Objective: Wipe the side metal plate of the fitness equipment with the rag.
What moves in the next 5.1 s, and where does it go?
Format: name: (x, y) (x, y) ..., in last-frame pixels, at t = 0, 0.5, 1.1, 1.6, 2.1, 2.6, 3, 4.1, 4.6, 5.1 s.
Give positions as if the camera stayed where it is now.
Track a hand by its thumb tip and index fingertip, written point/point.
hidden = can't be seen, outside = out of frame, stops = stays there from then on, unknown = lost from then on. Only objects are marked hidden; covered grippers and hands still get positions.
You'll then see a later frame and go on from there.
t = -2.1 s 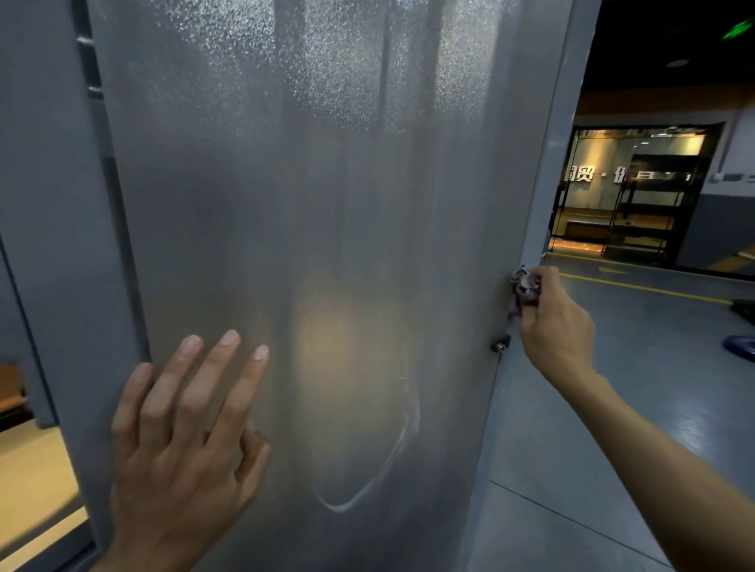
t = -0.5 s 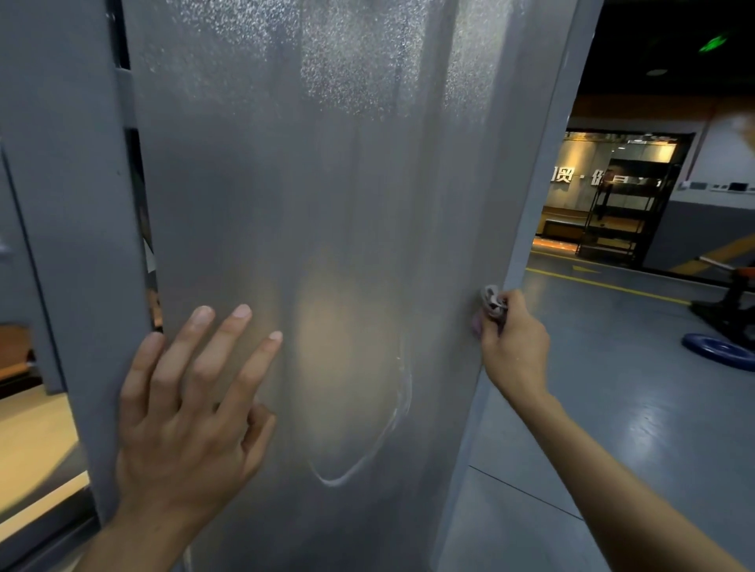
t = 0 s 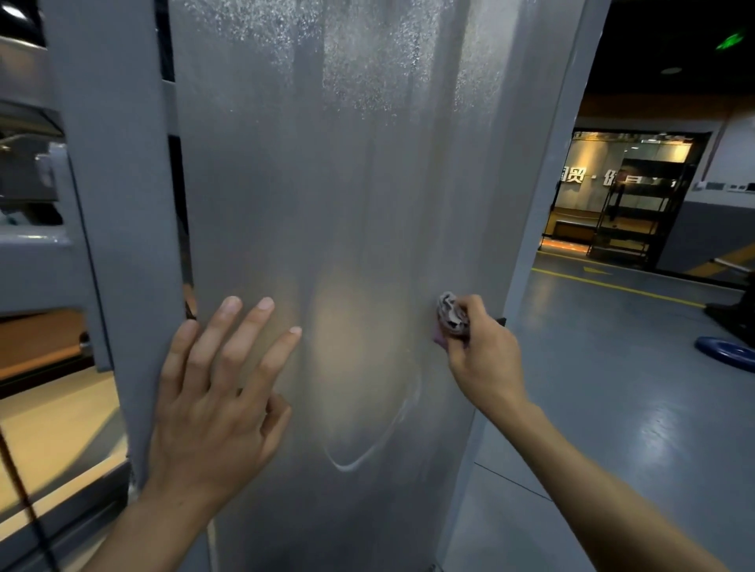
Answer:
purple rag: (451, 318) (365, 326) (347, 335) (255, 314) (225, 358) (213, 392) (216, 391) (251, 440) (243, 457) (188, 481)
left hand: (261, 380)/(280, 319) (224, 423)/(199, 333) (210, 443)/(196, 355) (189, 459)/(187, 368) (180, 463)/(149, 403) (161, 463)/(136, 409) (165, 460)/(132, 410) (151, 463)/(142, 418) (187, 467)/(186, 451) (196, 463)/(182, 478)
right hand: (447, 331)/(457, 322) (360, 338)/(375, 320) (345, 348)/(353, 328) (256, 332)/(250, 299) (250, 366)/(216, 335) (221, 406)/(214, 385) (220, 400)/(222, 385) (249, 462)/(249, 430) (239, 446)/(238, 449) (240, 457)/(234, 488)

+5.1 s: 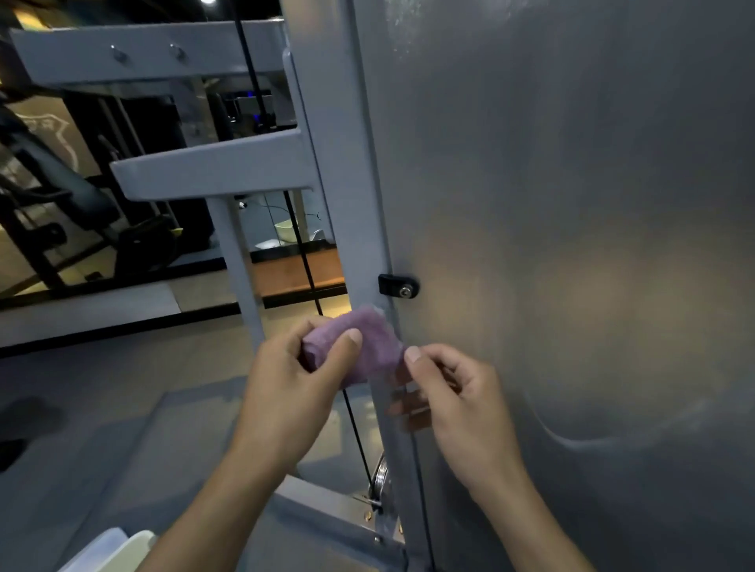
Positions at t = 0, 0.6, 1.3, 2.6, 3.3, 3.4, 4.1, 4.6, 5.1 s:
purple rag: (356, 343) (397, 338) (370, 280) (416, 338) (373, 323) (366, 317) (355, 325) (381, 291) (469, 307)
left hand: (360, 330)/(357, 340) (407, 340)/(390, 313) (375, 293)/(360, 267) (398, 341)/(407, 327) (339, 324)/(344, 319) (330, 321)/(335, 315) (332, 326)/(341, 320) (334, 328)/(343, 321) (391, 346)/(387, 347)
right hand: (411, 351)/(398, 373) (435, 306)/(424, 322) (442, 313)/(431, 305) (427, 324)/(435, 326) (390, 312)/(406, 323) (383, 311)/(396, 326) (365, 315)/(377, 322) (381, 266)/(401, 281) (479, 288)/(483, 272)

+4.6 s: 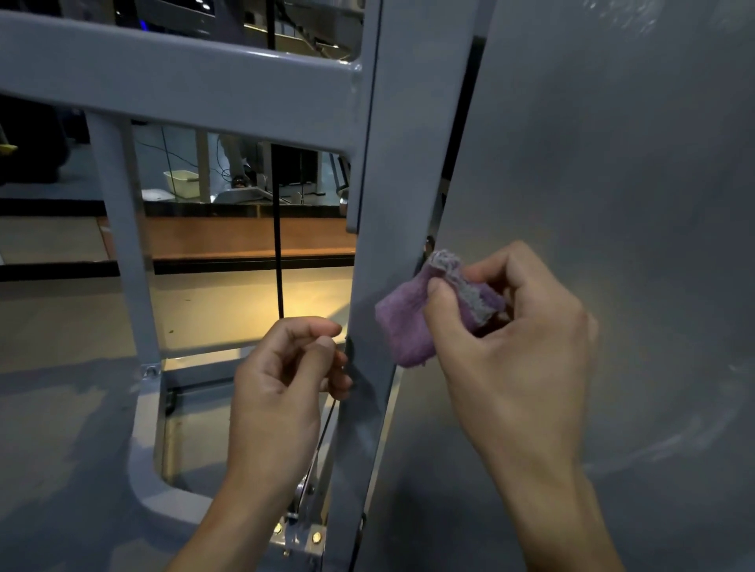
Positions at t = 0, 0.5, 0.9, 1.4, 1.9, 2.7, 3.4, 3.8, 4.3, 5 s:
purple rag: (429, 310) (527, 341) (504, 306) (629, 343) (694, 358) outside outside outside outside outside
left hand: (323, 339)/(340, 332) (402, 369)/(407, 374) (419, 389)/(438, 380) (456, 386)/(480, 346) (521, 422)/(517, 344) (550, 425)/(545, 349) (628, 480)/(644, 400) outside outside outside
right hand: (431, 278)/(463, 304) (544, 322)/(546, 303) (511, 281)/(524, 272) (646, 309)/(662, 308) (715, 329)/(732, 336) outside outside outside outside outside

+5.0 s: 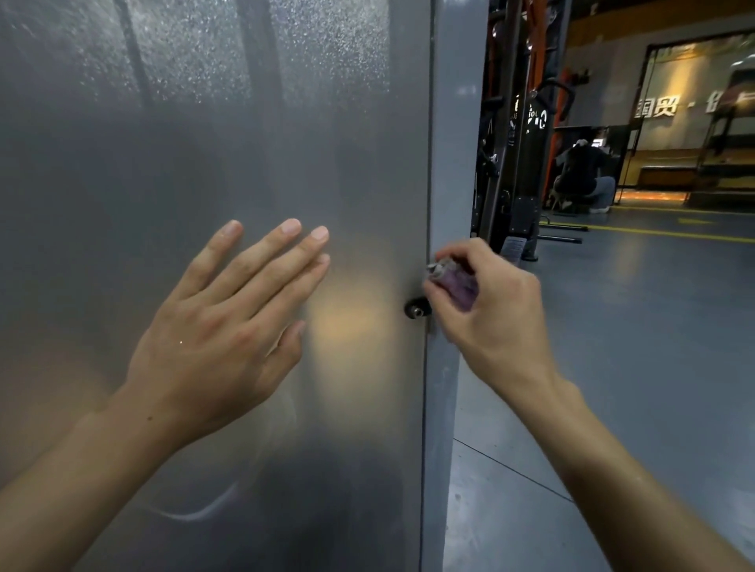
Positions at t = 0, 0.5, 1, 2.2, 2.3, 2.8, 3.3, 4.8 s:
purple rag: (454, 285) (385, 361) (435, 339) (408, 338) (394, 324) (444, 317) (398, 333) (369, 372)
left hand: (293, 307)/(312, 243) (294, 306)/(312, 243) (294, 307)/(312, 246) (299, 301)/(315, 245) (298, 302)/(314, 245) (298, 302)/(316, 246) (296, 303)/(314, 247) (180, 386)/(209, 321)
right hand: (430, 282)/(441, 263) (386, 341)/(389, 347) (422, 325)/(430, 313) (423, 320)/(431, 327) (418, 325)/(429, 329) (452, 325)/(450, 314) (402, 315)/(412, 324) (364, 357)/(369, 344)

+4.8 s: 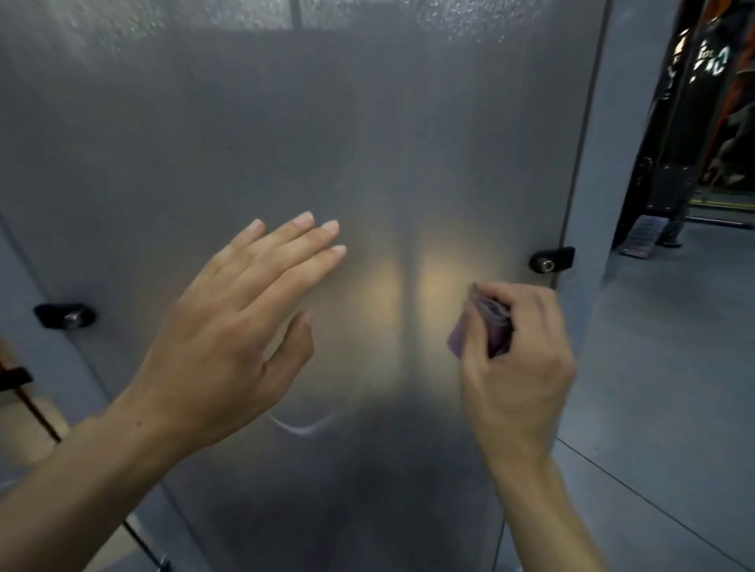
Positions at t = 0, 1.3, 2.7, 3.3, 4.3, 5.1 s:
purple rag: (481, 326) (198, 345) (103, 351) (143, 450) (103, 377) (349, 343)
left hand: (302, 304)/(331, 246) (154, 465)/(141, 400) (157, 489)/(128, 417) (81, 499)/(107, 421) (123, 379)/(85, 395) (354, 355)/(339, 346)
right hand: (476, 309)/(484, 295) (187, 337)/(207, 351) (114, 338)/(121, 349) (132, 457)/(170, 444) (317, 483)/(324, 486) (392, 468)/(425, 406)

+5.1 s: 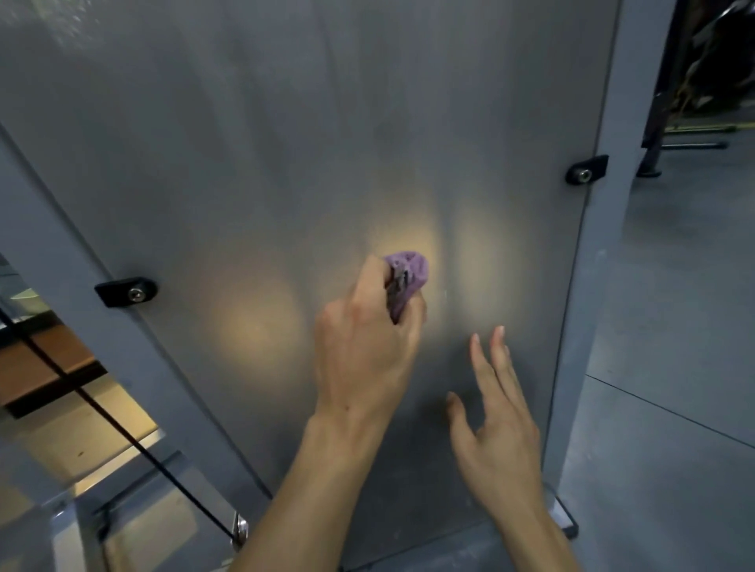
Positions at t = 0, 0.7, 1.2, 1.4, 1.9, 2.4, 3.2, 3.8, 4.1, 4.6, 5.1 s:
purple rag: (405, 281) (425, 291) (497, 266) (538, 277) (579, 296) (597, 267) hidden hidden hidden (567, 324) (523, 308)
left hand: (410, 292)/(397, 284) (429, 308)/(412, 296) (489, 291)/(480, 269) (523, 288)/(519, 271) (533, 306)/(541, 296) (598, 264)/(568, 253) (598, 288)/(573, 303) (587, 291)/(570, 308) (577, 295)/(555, 309) (569, 299)/(551, 315) (521, 311)/(505, 325)
right hand: (451, 399)/(475, 336) (460, 404)/(475, 335) (462, 400)/(478, 331) (472, 396)/(486, 329) (475, 402)/(474, 338) (475, 406)/(476, 342) (471, 403)/(480, 340) (471, 404)/(473, 343) (473, 406)/(469, 346) (471, 409)/(464, 352) (465, 411)/(465, 353)

